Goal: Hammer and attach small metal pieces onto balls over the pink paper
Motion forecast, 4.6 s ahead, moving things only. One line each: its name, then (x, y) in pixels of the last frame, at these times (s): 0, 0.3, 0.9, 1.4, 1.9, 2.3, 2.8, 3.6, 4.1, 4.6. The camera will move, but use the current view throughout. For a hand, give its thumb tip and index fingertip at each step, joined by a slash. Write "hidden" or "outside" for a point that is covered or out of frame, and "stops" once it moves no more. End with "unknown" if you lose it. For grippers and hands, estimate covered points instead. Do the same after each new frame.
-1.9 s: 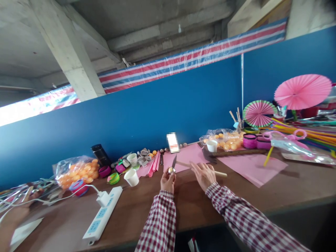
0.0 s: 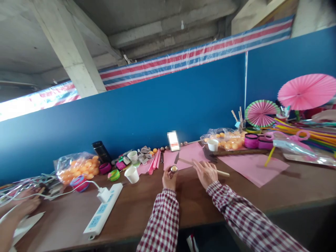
ball studded with metal tacks: (174, 169) (174, 170) (173, 169) (173, 171) (173, 170) (172, 170) (171, 170) (172, 170) (174, 172) (161, 169)
small hammer with pale wooden handle: (202, 167) (202, 167) (201, 167) (200, 167) (200, 167) (199, 167) (199, 167) (204, 170) stops
left hand: (177, 172)/(172, 166) (178, 173)/(171, 166) (177, 173)/(172, 166) (177, 172)/(172, 166) (176, 172)/(172, 167) (175, 170)/(172, 167) (173, 169)/(170, 169) (176, 171)/(171, 167) (177, 174)/(172, 169) (164, 172)/(160, 166)
right hand: (196, 166)/(193, 159) (196, 167)/(192, 159) (196, 166)/(192, 159) (195, 167)/(191, 159) (194, 168)/(191, 159) (194, 168)/(190, 160) (194, 168)/(191, 160) (200, 167)/(199, 167) (196, 169)/(194, 168) (195, 171)/(192, 170)

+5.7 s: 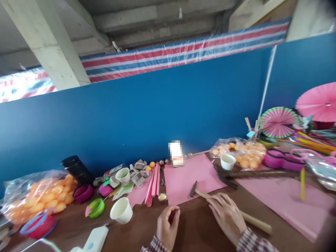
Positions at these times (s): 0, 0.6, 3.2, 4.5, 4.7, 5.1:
small hammer with pale wooden handle: (228, 208) (246, 212) (279, 204) (274, 217) stops
white paper cup: (227, 162) (227, 162) (227, 162) (211, 171) (204, 178) (199, 183)
bunch of small metal tacks: hidden hidden hidden (212, 172) (206, 177) (203, 180)
right hand: (212, 205)/(207, 200) (212, 207)/(208, 205) (254, 188)/(254, 176) (215, 177)/(214, 163) (210, 184)/(204, 171) (207, 190)/(195, 175)

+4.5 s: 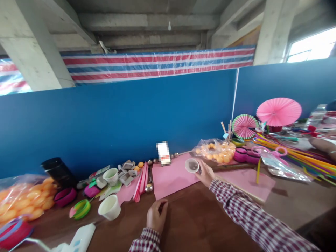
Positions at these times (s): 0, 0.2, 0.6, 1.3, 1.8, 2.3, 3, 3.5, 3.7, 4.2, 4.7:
white paper cup: (193, 166) (186, 172) (182, 177) (183, 176) (184, 176) (185, 175) (187, 173) (190, 171) (205, 157) (211, 157) (210, 158)
bunch of small metal tacks: (193, 166) (188, 171) (187, 173) (184, 178) (184, 179) stops
right hand: (195, 170)/(194, 159) (191, 176)/(187, 165) (189, 181)/(179, 170) (190, 180)/(179, 169) (190, 180)/(180, 169) (192, 179)/(181, 168) (193, 178)/(185, 166) (193, 176)/(190, 163) (204, 161)/(207, 150) (209, 160)/(213, 151) (211, 159)/(215, 151)

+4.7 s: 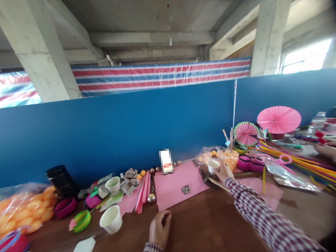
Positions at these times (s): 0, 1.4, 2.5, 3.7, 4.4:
left hand: (170, 215)/(171, 214) (169, 211)/(170, 213) (169, 215)/(170, 214) (155, 203)/(154, 196) (155, 199)/(151, 192)
right hand: (215, 168)/(218, 159) (178, 230)/(171, 223) (180, 225)/(172, 223) (191, 184)/(189, 180) (194, 183)/(192, 181)

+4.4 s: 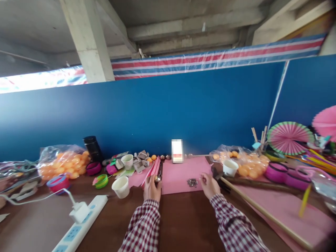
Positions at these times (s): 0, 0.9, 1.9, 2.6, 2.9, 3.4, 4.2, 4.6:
ball studded with metal tacks: (158, 179) (180, 188) stops
left hand: (159, 181)/(156, 174) (182, 191)/(180, 182) (181, 191)/(178, 179) (180, 188)/(179, 179) (179, 187)/(179, 180) stops
right hand: (201, 178)/(200, 175) (200, 183)/(196, 181) (188, 185)/(186, 186) (184, 187)/(184, 189) (184, 188)/(184, 189) (184, 189)/(182, 189) (183, 201)/(181, 201) (183, 201)/(181, 201)

